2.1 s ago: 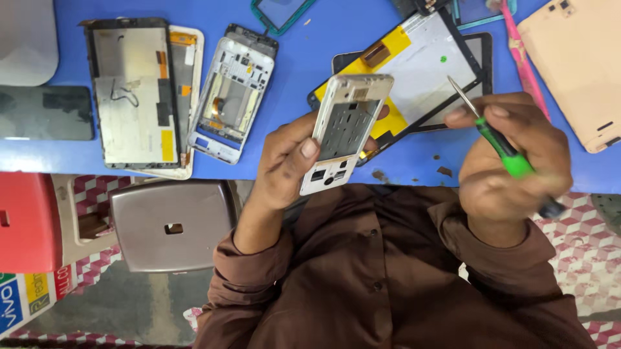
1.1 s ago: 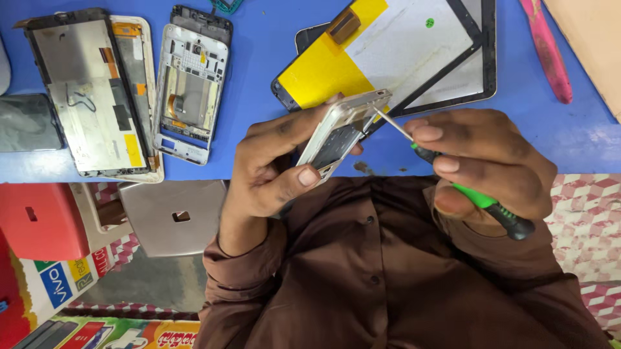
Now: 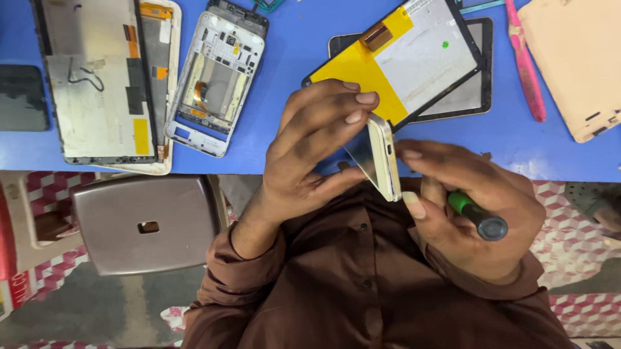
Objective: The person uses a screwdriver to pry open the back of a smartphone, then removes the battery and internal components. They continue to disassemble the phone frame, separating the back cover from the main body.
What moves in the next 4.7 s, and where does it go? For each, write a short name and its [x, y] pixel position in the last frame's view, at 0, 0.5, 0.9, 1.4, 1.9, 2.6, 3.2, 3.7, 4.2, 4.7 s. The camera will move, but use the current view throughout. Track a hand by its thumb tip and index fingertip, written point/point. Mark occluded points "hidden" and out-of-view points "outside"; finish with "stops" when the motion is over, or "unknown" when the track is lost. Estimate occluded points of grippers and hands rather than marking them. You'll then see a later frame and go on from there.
green and black screwdriver: [464, 205] [454, 226] [458, 215] [441, 187] [402, 187] [384, 190] [456, 205] [411, 207] [386, 210] [378, 212]
white smartphone body with grey metal plate: [371, 158] [371, 156] [380, 156] [351, 129] [319, 116] [322, 114] [295, 109] [288, 103] [290, 108] [297, 117]
white phone back frame with camera lens: [387, 158] [398, 156] [407, 155] [377, 118] [325, 111] [332, 106] [302, 101] [294, 95] [297, 99] [305, 106]
left hand: [380, 177]/[362, 115] [382, 185]/[364, 124] [387, 190]/[368, 114] [373, 179]/[330, 83] [346, 154]/[291, 70] [351, 157]/[288, 73] [326, 137]/[265, 61] [323, 125]/[252, 64] [340, 131]/[253, 78] [350, 136]/[252, 72]
right hand: [409, 192]/[423, 151] [418, 190]/[432, 157] [422, 182]/[439, 142] [405, 165]/[423, 125] [359, 166]/[365, 137] [353, 157]/[368, 123] [405, 192]/[415, 156] [400, 238]/[394, 182] [374, 209]/[378, 184] [364, 203]/[369, 184]

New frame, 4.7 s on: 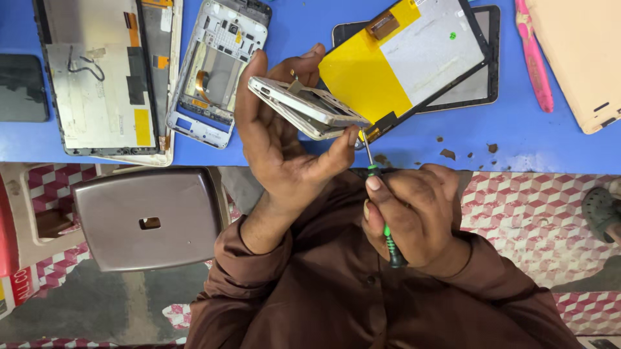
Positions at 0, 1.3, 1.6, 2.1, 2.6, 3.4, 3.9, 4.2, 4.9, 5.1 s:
green and black screwdriver: [383, 208] [415, 198] [408, 204] [406, 196] [432, 181] [447, 179] [432, 175] [445, 182] [497, 178] [489, 181]
white smartphone body with grey metal plate: [304, 112] [325, 132] [338, 143] [342, 136] [329, 127] [316, 99] [328, 88] [339, 80] [337, 86] [347, 84]
white phone back frame with camera lens: [311, 102] [330, 118] [342, 128] [346, 122] [333, 118] [319, 94] [331, 85] [341, 81] [340, 85] [349, 84]
left hand: [356, 132]/[260, 67] [378, 137]/[291, 70] [389, 166]/[309, 84] [388, 145]/[308, 76] [369, 139]/[289, 64] [319, 127]/[271, 24] [305, 101]/[309, 20] [309, 98]/[321, 21] [311, 109]/[314, 36] [312, 110]/[326, 47]
right hand: [369, 199]/[375, 181] [403, 165]/[409, 172] [393, 171]/[400, 172] [371, 184]/[397, 162] [390, 181]/[414, 145] [403, 173]/[424, 146] [403, 169]/[407, 158] [414, 168]/[419, 151] [454, 163]/[459, 147] [448, 158]/[446, 145]

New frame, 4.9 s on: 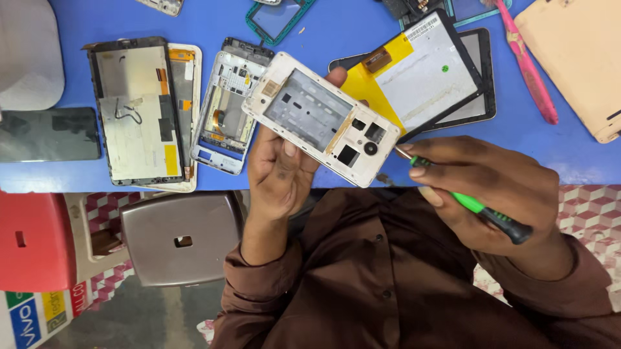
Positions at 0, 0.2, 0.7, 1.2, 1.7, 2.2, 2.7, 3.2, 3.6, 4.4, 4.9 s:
green and black screwdriver: [461, 196] [459, 199] [440, 188] [466, 179] [440, 164] [451, 186] [506, 182] outside outside outside [492, 132]
white smartphone body with grey metal plate: [319, 120] [328, 118] [329, 124] [339, 125] [348, 127] [354, 126] [356, 132] [349, 108] [349, 112] [358, 113] [382, 128]
white phone back frame with camera lens: [321, 119] [331, 118] [331, 124] [339, 125] [349, 125] [358, 125] [397, 122] [562, 96] [591, 80] [555, 66] [555, 66]
left hand: [295, 141]/[299, 80] [296, 142]/[310, 88] [296, 139]/[314, 86] [312, 136]/[313, 90] [322, 134]/[322, 86] [332, 134]/[334, 87] [338, 137]/[340, 100] [330, 129]/[328, 81] [331, 130]/[326, 89] [345, 143]/[308, 68] [354, 174]/[321, 111]
right hand: [423, 183]/[425, 169] [422, 178]/[419, 166] [399, 174]/[404, 163] [430, 167]/[434, 154] [374, 188]/[384, 165] [393, 181]/[398, 173] [451, 185]/[448, 171] [607, 153]/[620, 147] outside outside [434, 127]/[461, 97]

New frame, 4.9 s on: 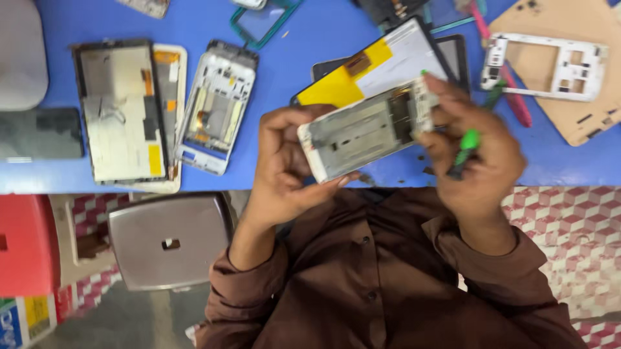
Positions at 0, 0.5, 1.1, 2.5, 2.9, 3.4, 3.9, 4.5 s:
green and black screwdriver: [475, 131] [500, 126] [486, 124] [541, 111] [490, 109] [496, 100] [492, 86] [475, 133]
white smartphone body with grey metal plate: [369, 130] [385, 124] [377, 135] [454, 119] [417, 133] [424, 127] [425, 114] [424, 137]
left hand: [344, 176]/[308, 115] [342, 164]/[342, 117] [347, 158]/[346, 135] [371, 165]/[330, 91] [353, 166]/[317, 87] [337, 162]/[301, 87] [356, 167]/[313, 104] [364, 176]/[322, 123]
right hand: [419, 128]/[444, 98] [443, 118]/[463, 113] [460, 130]/[458, 103] [491, 116]/[516, 90] [448, 111]/[460, 96] [451, 100]/[462, 89] [445, 79]/[456, 66] [440, 122]/[454, 99]

